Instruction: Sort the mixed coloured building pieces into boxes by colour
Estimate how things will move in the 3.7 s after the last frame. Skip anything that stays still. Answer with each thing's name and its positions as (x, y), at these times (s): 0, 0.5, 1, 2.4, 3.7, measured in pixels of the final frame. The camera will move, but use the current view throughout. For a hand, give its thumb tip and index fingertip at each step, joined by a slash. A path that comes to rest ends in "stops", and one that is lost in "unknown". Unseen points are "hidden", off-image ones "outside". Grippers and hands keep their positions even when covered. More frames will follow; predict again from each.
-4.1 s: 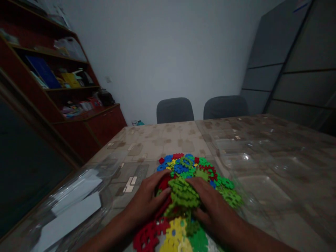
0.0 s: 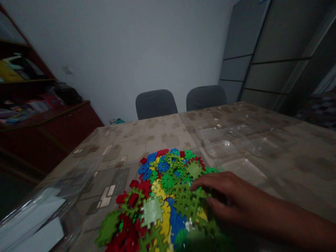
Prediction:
right hand: (209, 200)/(190, 196) (222, 225)/(214, 224) (226, 230)/(209, 224) (199, 226)/(201, 232) (239, 180)/(223, 164)

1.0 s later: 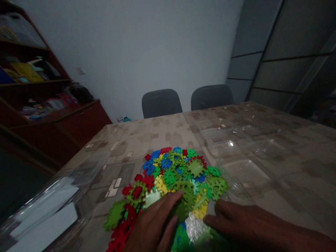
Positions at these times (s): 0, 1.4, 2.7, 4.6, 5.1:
green gear piece: hidden hidden (220, 234) hidden (221, 248)
left hand: (176, 220)/(181, 196) (173, 221)/(186, 216) (161, 203)/(172, 191) outside (169, 236)/(180, 236)
right hand: (225, 228)/(208, 220) (198, 221)/(200, 227) (240, 180)/(225, 164) unknown

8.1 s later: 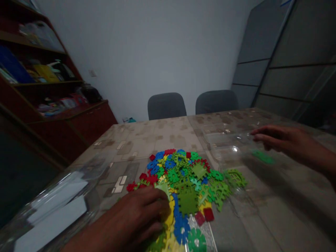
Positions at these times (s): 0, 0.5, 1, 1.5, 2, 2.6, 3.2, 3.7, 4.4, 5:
pile of mixed coloured building pieces: (176, 193) (176, 193) (176, 193) (173, 191) (175, 192) (174, 193) (173, 201) stops
bunch of green gear pieces: (197, 241) (194, 247) (200, 247) (197, 208) (193, 200) (193, 200) (196, 198) (181, 195) (276, 140) (270, 158)
right hand: (255, 135)/(251, 139) (190, 233)/(188, 233) (199, 246)/(199, 249) (201, 209)/(197, 211) (195, 202)/(190, 204) (198, 206)/(187, 197) (200, 199)/(198, 201) (185, 199)/(183, 193) (270, 136)/(275, 143) unknown

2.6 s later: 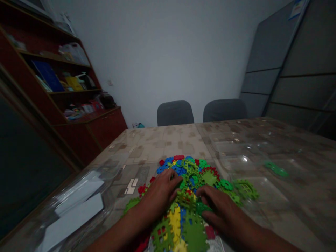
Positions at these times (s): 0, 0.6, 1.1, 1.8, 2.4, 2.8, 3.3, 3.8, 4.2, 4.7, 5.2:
pile of mixed coloured building pieces: (185, 197) (184, 204) stops
bunch of green gear pieces: (202, 207) (206, 205) (192, 199) (289, 151) (281, 168) stops
bunch of yellow gear pieces: hidden hidden hidden hidden hidden (174, 226) (177, 221) (177, 226) (182, 242) (183, 238) (190, 211)
left hand: (178, 189)/(184, 183) (173, 185)/(177, 187) (184, 201)/(180, 203) (169, 202)/(178, 200) (167, 241)/(178, 224) (170, 215)/(169, 215) (166, 222)/(176, 216) (173, 223)/(174, 218) (172, 235)/(177, 222) (174, 228)/(176, 222) (183, 222)/(181, 219)
right hand: (208, 214)/(197, 204) (210, 207)/(208, 208) (195, 204)/(194, 198) (283, 147)/(289, 154) unknown

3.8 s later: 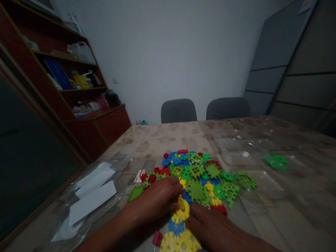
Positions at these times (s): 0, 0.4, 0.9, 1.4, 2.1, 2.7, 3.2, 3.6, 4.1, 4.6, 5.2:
bunch of yellow gear pieces: (182, 209) (187, 221) (187, 219) (194, 196) (194, 197) (230, 147) (236, 154) stops
bunch of blue gear pieces: hidden hidden hidden (198, 214) (198, 214) (198, 214) (198, 214) (198, 214) (190, 203) (193, 202) (196, 208)
left hand: (178, 207)/(179, 202) (178, 216)/(181, 206) (180, 211)/(181, 206) (188, 205)/(186, 203) (189, 198)/(194, 187) (183, 186)/(187, 178) (172, 200)/(178, 199) (169, 233)/(181, 233) (171, 206)/(175, 211) (191, 213)/(187, 195) (187, 205)/(190, 204)
right hand: outside/(181, 232) (199, 251)/(186, 241) (194, 250)/(189, 243) (197, 201)/(194, 196) (195, 203)/(189, 196) (232, 151)/(228, 150) (244, 144)/(237, 142) (214, 190)/(209, 197) (202, 227)/(197, 228) (207, 209)/(197, 200) (210, 205)/(206, 205)

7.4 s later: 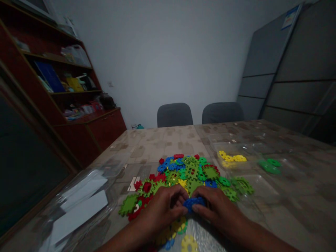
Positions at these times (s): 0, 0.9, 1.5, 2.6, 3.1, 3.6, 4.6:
bunch of blue gear pieces: (194, 203) (225, 136) (220, 145) stops
red square lattice piece: hidden hidden hidden hidden hidden (155, 207) (188, 203)
left hand: (185, 213)/(189, 206) (171, 181)/(174, 180) (168, 187)/(172, 179) (134, 196)/(146, 184) (144, 192)/(151, 185) (144, 210)/(158, 197) (162, 213)/(168, 201)
right hand: (195, 209)/(194, 208) (224, 136)/(227, 140) (207, 174)/(199, 171) (192, 189)/(192, 196) (182, 219)/(177, 229) (162, 222)/(155, 203) (190, 218)/(185, 195)

